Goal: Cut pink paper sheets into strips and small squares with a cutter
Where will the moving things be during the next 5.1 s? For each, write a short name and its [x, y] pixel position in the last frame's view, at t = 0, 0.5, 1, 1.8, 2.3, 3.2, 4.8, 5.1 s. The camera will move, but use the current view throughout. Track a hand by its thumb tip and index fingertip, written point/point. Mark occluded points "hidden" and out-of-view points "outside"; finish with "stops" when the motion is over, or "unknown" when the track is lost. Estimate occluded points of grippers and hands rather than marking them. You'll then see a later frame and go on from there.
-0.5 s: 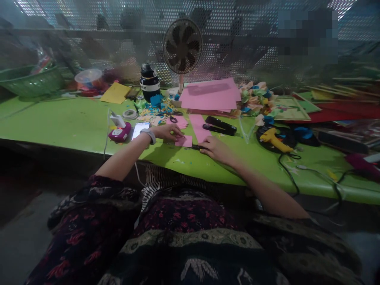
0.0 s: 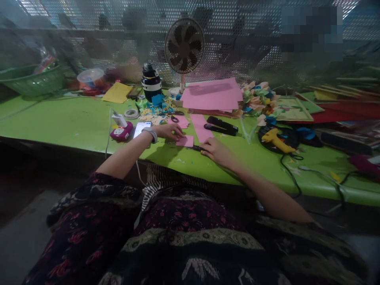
yellow and black cutter knife: [202, 150] [200, 148] [197, 149] [246, 146] [251, 150] [251, 150] hidden hidden
small folded pink paper piece: [186, 141] [185, 140] [185, 141] [184, 139] [185, 141] [186, 134] [165, 123] [166, 124]
left hand: [177, 141]/[183, 139] [178, 141]/[183, 139] [178, 141]/[184, 139] [182, 142]/[175, 136] [183, 143]/[177, 138] [182, 133]/[180, 128] [167, 125]/[167, 120] [167, 126]/[166, 121]
right hand: [200, 151]/[196, 150] [197, 150]/[193, 149] [192, 151]/[188, 150] [238, 147]/[236, 145] [199, 139]/[200, 136] [190, 132]/[191, 123] [176, 120]/[176, 117] [176, 125]/[177, 121]

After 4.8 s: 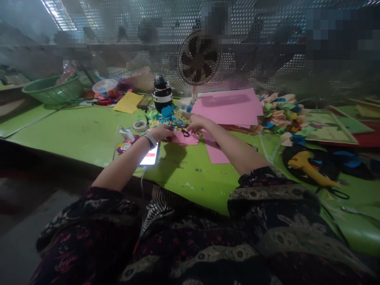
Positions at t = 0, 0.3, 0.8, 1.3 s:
small folded pink paper piece: [173, 137] [174, 138] [181, 138] [188, 138]

